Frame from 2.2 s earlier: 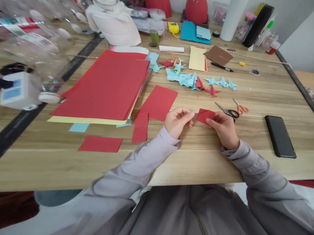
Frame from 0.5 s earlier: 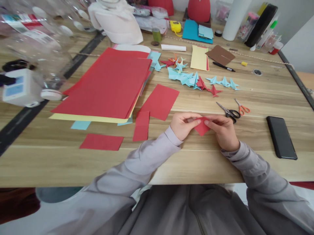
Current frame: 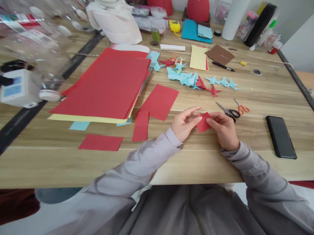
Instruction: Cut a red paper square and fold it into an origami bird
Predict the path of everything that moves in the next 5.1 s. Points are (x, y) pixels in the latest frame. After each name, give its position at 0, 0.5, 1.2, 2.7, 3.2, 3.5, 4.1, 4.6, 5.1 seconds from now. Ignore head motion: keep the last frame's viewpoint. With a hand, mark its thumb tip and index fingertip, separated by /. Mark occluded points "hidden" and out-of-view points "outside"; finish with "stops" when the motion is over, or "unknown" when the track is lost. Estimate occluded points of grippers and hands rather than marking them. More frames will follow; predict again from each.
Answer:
small folded red paper square: (203, 123) (205, 118) (205, 115) (205, 116) (205, 119) stops
left hand: (204, 118)/(202, 108) (207, 123)/(207, 120) (202, 116)/(201, 113) (206, 125)/(202, 127) (207, 128)/(203, 131) (208, 129)/(204, 132) (211, 128)/(208, 131) (211, 131)/(208, 132) (209, 136)/(209, 129)
right hand: (206, 119)/(206, 116) (210, 116)/(210, 114) (205, 123)/(203, 117) (207, 118)/(210, 117) (206, 118)/(210, 118) (206, 118)/(211, 118) (204, 120)/(211, 121) (205, 120)/(211, 120) (207, 117)/(213, 118)

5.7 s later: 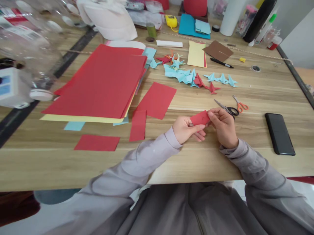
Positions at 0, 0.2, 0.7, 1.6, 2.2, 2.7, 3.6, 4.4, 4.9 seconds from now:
small folded red paper square: (200, 119) (199, 119) (200, 118) (196, 104) (199, 106) (196, 112) stops
left hand: (208, 127)/(206, 128) (209, 126)/(205, 129) (209, 127)/(204, 128) (201, 113)/(200, 116) (204, 115)/(200, 116) (205, 121)/(198, 123) (199, 109)/(191, 120) (194, 105)/(190, 114) (202, 118)/(196, 111)
right hand: (209, 112)/(209, 114) (203, 120)/(207, 113) (205, 114)/(206, 113) (199, 109)/(203, 109) (197, 112)/(205, 111) (201, 110)/(203, 112) (191, 118)/(193, 121) (192, 117)/(192, 119) (197, 113)/(200, 118)

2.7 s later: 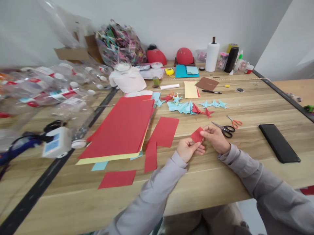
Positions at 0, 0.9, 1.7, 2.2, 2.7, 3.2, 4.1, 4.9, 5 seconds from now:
left hand: (206, 142)/(201, 145) (199, 133)/(194, 143) (195, 131)/(193, 138) (203, 140)/(197, 135) (202, 139)/(195, 132) (199, 139)/(192, 130) (198, 138)/(192, 129) (195, 133)/(190, 129) (195, 133)/(191, 129)
right hand: (201, 133)/(204, 134) (194, 142)/(197, 144) (195, 141)/(196, 142) (198, 137)/(202, 140) (198, 136)/(204, 141) (200, 132)/(206, 138) (199, 136)/(199, 137) (197, 139)/(197, 140) (197, 138)/(197, 140)

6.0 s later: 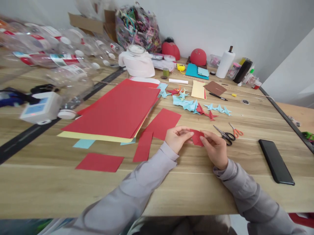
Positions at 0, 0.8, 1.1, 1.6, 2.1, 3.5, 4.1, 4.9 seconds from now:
small folded red paper square: (197, 137) (194, 139) (195, 142) stops
left hand: (197, 133)/(191, 130) (197, 133)/(195, 133) (199, 136)/(197, 136) (199, 135)/(197, 137) (199, 135)/(196, 136) (199, 136)/(195, 139) (199, 133)/(195, 135) (201, 138)/(196, 135)
right hand: (200, 138)/(198, 133) (198, 141)/(195, 132) (195, 140)/(192, 143) (195, 140)/(194, 144) (198, 137)/(195, 144) (195, 141)/(195, 147) (195, 141)/(195, 146) (195, 142)/(197, 143)

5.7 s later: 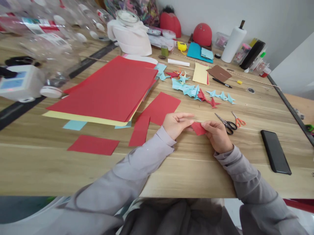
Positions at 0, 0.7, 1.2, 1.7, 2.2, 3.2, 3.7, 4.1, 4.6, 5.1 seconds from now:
small folded red paper square: (198, 129) (200, 134) (201, 131) (203, 127) (203, 128) (197, 122) (196, 123) (195, 126) stops
left hand: (199, 121)/(196, 116) (204, 133)/(201, 118) (201, 130)/(199, 118) (199, 127)/(196, 115) (202, 129)/(199, 118) (199, 124)/(197, 114) (196, 124)/(198, 118) (194, 123)/(198, 117) (192, 121)/(197, 114) (190, 121)/(197, 112)
right hand: (201, 123)/(201, 127) (198, 125)/(202, 132) (199, 123)/(202, 130) (206, 120)/(206, 124) (205, 121)/(204, 126) (203, 125)/(199, 126) (200, 126)/(196, 127) (202, 126)/(195, 127) (204, 125)/(195, 123) (206, 123)/(198, 121)

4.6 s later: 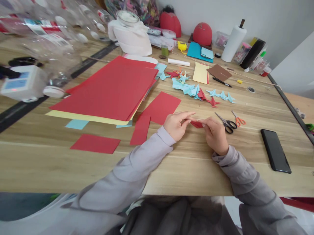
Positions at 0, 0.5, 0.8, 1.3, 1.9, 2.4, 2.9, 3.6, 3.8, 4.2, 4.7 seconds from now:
left hand: (192, 120)/(197, 113) (190, 120)/(197, 112) (196, 126)/(197, 116) (202, 129)/(198, 120) (203, 131)/(198, 118) (206, 137)/(203, 122) (201, 123)/(197, 119) (199, 118)/(199, 121) (205, 125)/(200, 123) (203, 126)/(198, 123) (201, 122)/(200, 125)
right hand: (204, 124)/(195, 122) (206, 123)/(198, 120) (205, 123)/(199, 118) (199, 125)/(202, 116) (202, 122)/(203, 116) (204, 119)/(205, 114) (201, 123)/(202, 119) (203, 123)/(202, 124) (201, 123)/(201, 123) stops

